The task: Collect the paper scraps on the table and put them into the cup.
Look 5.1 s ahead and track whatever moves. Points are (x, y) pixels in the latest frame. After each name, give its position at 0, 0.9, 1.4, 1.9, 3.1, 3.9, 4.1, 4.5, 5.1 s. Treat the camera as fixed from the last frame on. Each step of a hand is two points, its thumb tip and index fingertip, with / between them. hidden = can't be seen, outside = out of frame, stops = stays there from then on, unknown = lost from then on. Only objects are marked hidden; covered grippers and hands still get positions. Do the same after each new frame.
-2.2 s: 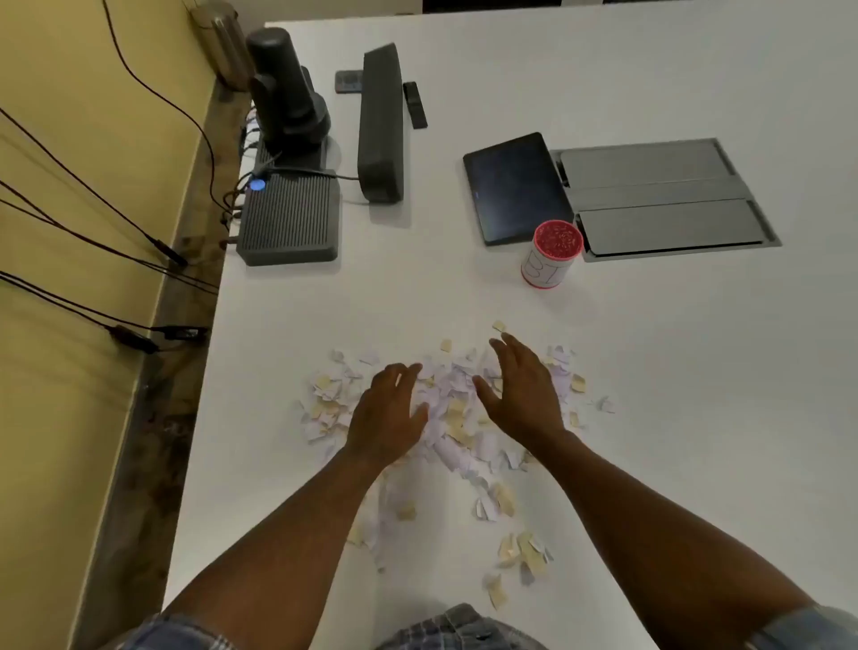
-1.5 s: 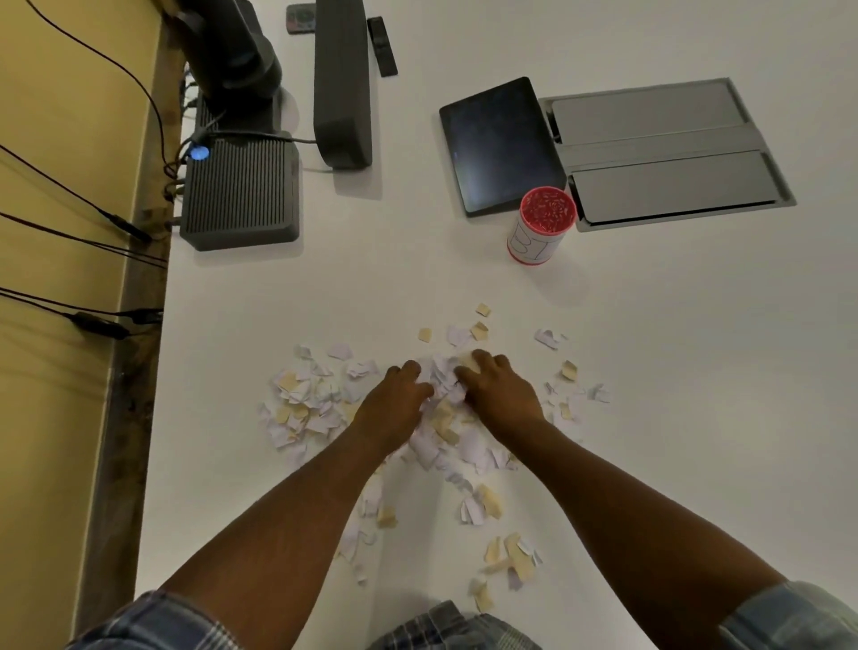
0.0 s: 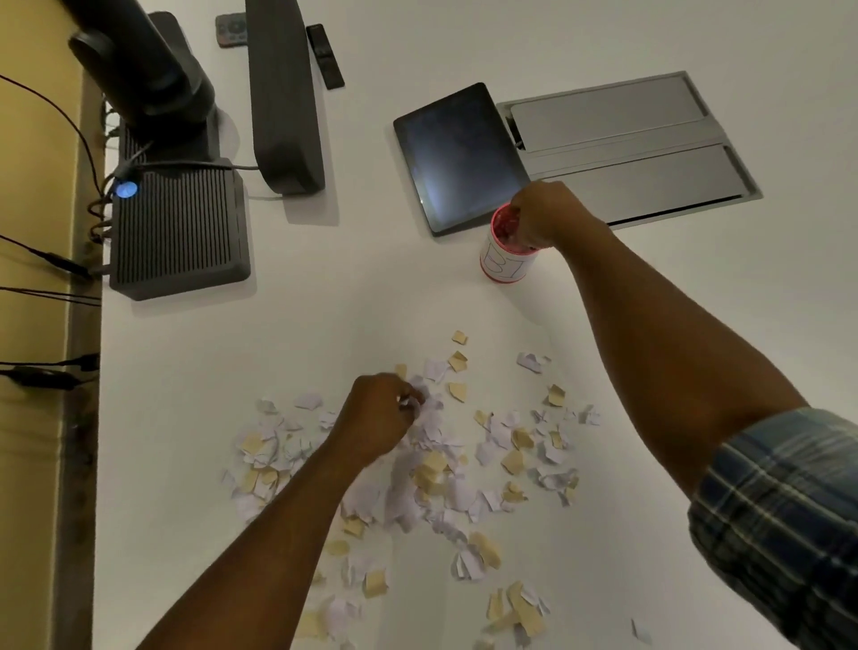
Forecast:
pile of white and yellow paper scraps: (429, 469) (429, 469) (429, 469) (429, 469) (415, 496) (426, 509) stops
handful of paper scraps: (406, 401) (518, 245) (516, 238) (516, 238) (516, 238) hidden hidden hidden hidden
handful of paper scraps: hidden hidden hidden hidden (374, 462) (391, 437) (392, 436) (433, 372) (536, 225)
left hand: (414, 405)/(418, 397) (538, 239)/(533, 222) (496, 232)/(500, 220) (344, 413)/(328, 386) (381, 471)/(380, 458) (396, 437)/(397, 424) (396, 436)/(397, 423) (441, 378)/(444, 371) (525, 224)/(522, 222)
right hand: (516, 238)/(524, 210) (563, 391)/(558, 380) (534, 340)/(545, 316) (456, 356)/(473, 316) (467, 455)/(461, 453) (511, 238)/(524, 215) (504, 227)/(513, 213) (569, 223)/(558, 236) (575, 406)/(611, 384)

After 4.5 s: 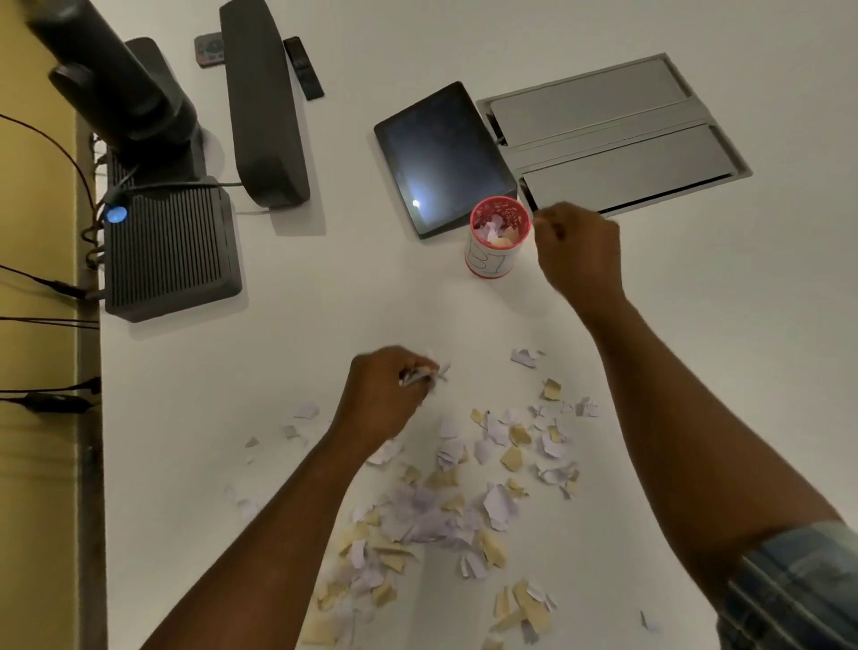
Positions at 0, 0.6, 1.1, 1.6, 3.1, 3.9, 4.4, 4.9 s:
pile of white and yellow paper scraps: (429, 509) (429, 509) (429, 509) (422, 505) (427, 494) (431, 460) stops
handful of paper scraps: (422, 374) (518, 220) (498, 230) (497, 228) (497, 228) (497, 228) hidden hidden
handful of paper scraps: hidden hidden hidden hidden hidden (506, 381) (491, 226) hidden
handful of paper scraps: hidden hidden hidden hidden hidden (409, 403) (400, 415) (396, 423)
left hand: (430, 379)/(433, 372) (507, 220)/(503, 218) (499, 240)/(496, 211) (391, 408)/(385, 384) (414, 534)/(398, 485) (425, 408)/(417, 395) (421, 419)/(413, 404) (414, 424)/(407, 408)
right hand: (547, 216)/(539, 230) (569, 399)/(605, 375) (541, 437)/(585, 392) (468, 497)/(502, 417) (449, 535)/(445, 466) (511, 368)/(506, 373) (493, 219)/(502, 211) (483, 227)/(486, 218)

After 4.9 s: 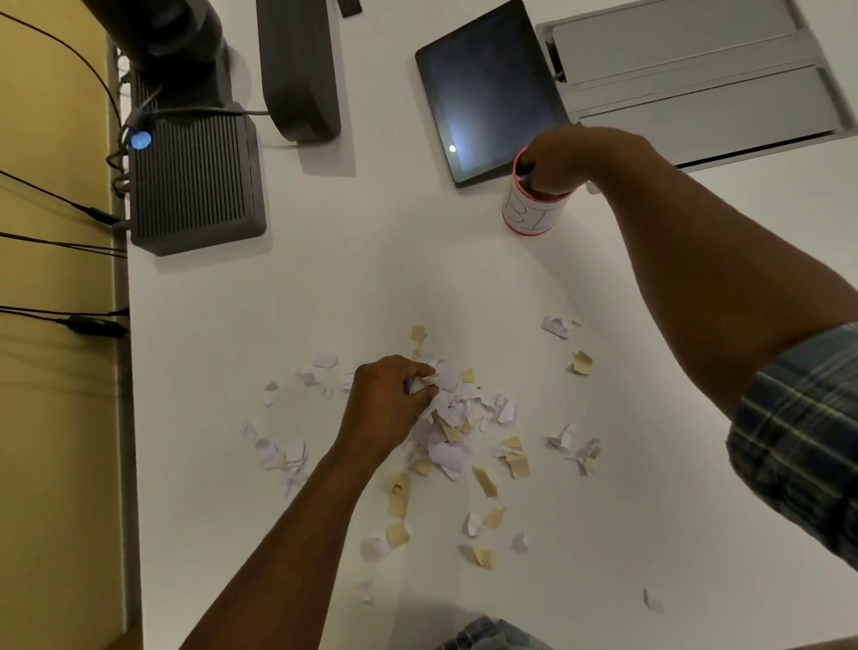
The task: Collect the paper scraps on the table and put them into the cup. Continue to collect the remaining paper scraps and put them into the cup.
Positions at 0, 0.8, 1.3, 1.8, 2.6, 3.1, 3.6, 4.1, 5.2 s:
handful of paper scraps: (416, 383) (560, 173) hidden hidden hidden hidden hidden hidden hidden
left hand: (434, 386)/(428, 369) (562, 167)/(557, 158) unknown
right hand: (528, 178)/(533, 168) (574, 338)/(563, 325) (588, 356)/(578, 343) (560, 349)/(564, 322) (510, 486)/(515, 442) (628, 565)/(626, 526) (594, 619)/(617, 574) (464, 569)/(479, 507) (559, 462)/(611, 431)

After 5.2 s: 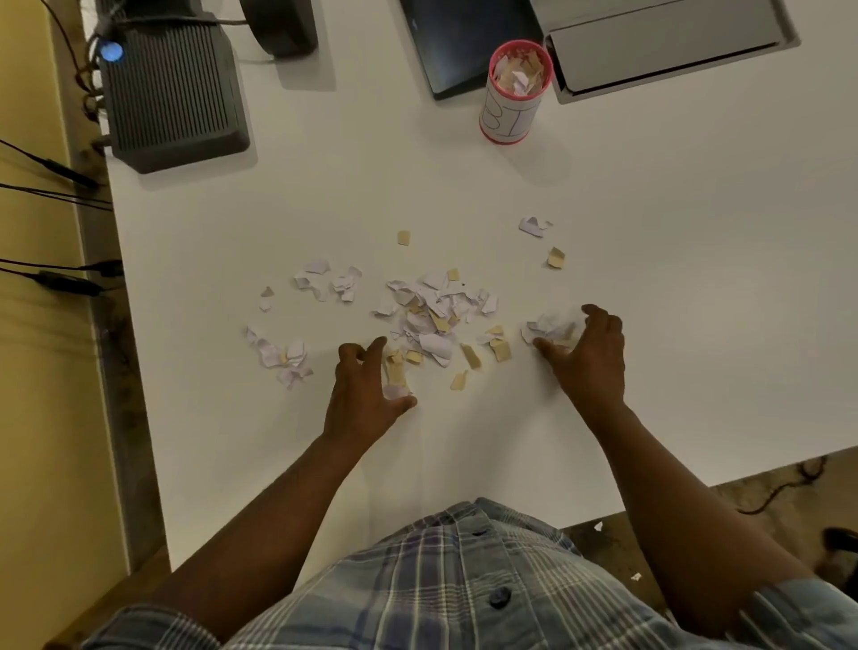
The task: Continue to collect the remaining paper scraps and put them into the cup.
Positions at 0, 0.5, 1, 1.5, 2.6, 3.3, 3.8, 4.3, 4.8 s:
handful of paper scraps: (395, 375) (405, 378) (383, 341) (395, 282) (447, 138) hidden hidden hidden hidden
left hand: (416, 399)/(380, 340) (405, 383)/(406, 376) (398, 343)/(394, 335) (408, 283)/(406, 278) (460, 136)/(462, 130) (527, 81)/(520, 76) (462, 88)/(468, 77) (329, 318)/(299, 294) (334, 361)/(331, 337)
right hand: (536, 341)/(581, 311) (485, 369)/(481, 353) (502, 334)/(503, 332) (536, 68)/(544, 64) (547, 42)/(551, 51) (539, 252)/(566, 224) (514, 244)/(519, 222) (501, 303)/(493, 297) (474, 355)/(468, 339)

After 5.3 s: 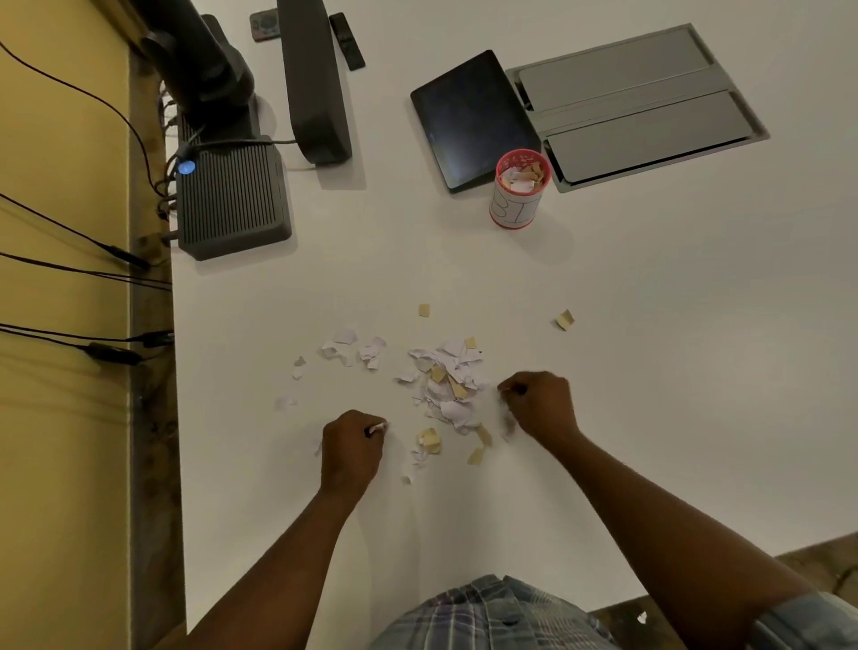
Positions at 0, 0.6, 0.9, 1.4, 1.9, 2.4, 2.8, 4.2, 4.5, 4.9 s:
handful of paper scraps: (377, 428) (411, 310) (418, 312) (477, 206) (502, 190) (525, 176) (525, 176) hidden hidden hidden
left hand: (378, 428)/(383, 425) (414, 308)/(414, 302) (422, 312)/(424, 302) (484, 202)/(485, 208) (528, 179)/(523, 166) (515, 171)/(519, 156) (392, 336)/(391, 311) (371, 457)/(374, 449) (377, 453)/(380, 447) (398, 422)/(397, 415)
right hand: (514, 391)/(502, 390) (531, 152)/(531, 152) (512, 174)/(517, 170) (535, 150)/(535, 151) (572, 290)/(561, 279) (553, 331)/(549, 327) (509, 397)/(499, 382) (500, 434)/(509, 420) (454, 456)/(443, 428) (475, 431)/(469, 427)

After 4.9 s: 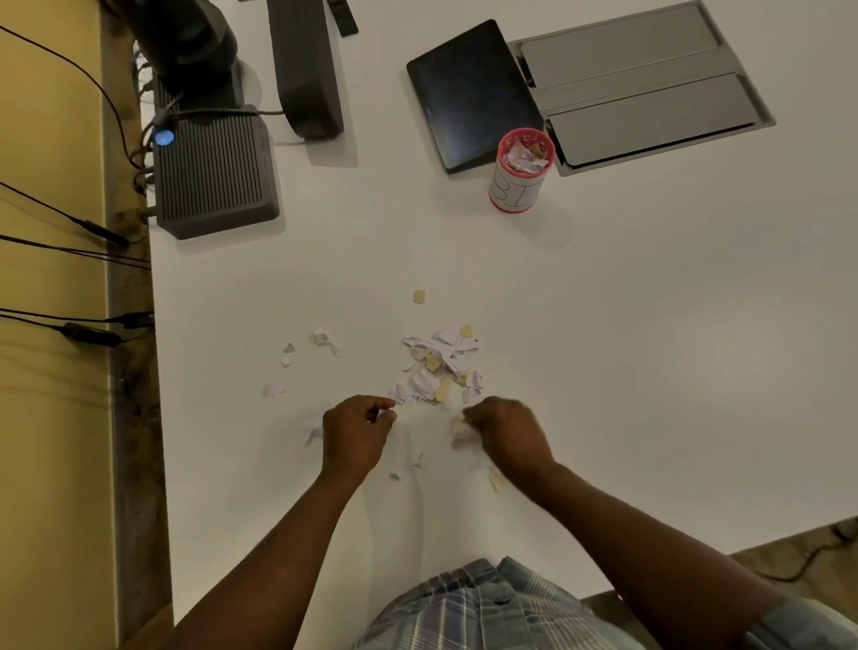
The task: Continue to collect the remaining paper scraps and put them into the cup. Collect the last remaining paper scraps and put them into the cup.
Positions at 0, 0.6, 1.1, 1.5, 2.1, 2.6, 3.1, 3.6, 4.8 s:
left hand: (391, 412)/(391, 405) (410, 334)/(408, 329) (390, 339)/(389, 333) (410, 318)/(409, 311) (538, 136)/(543, 132) (528, 169)/(534, 126) (370, 399)/(365, 376) (337, 491)/(283, 453) (327, 338)/(330, 332)
right hand: (471, 422)/(464, 418) (535, 143)/(542, 138) (522, 159)/(528, 149) (526, 171)/(529, 148) (543, 336)/(528, 319) (530, 407)/(520, 392) (498, 471)/(514, 424) (479, 472)/(481, 445) (420, 493)/(415, 493)

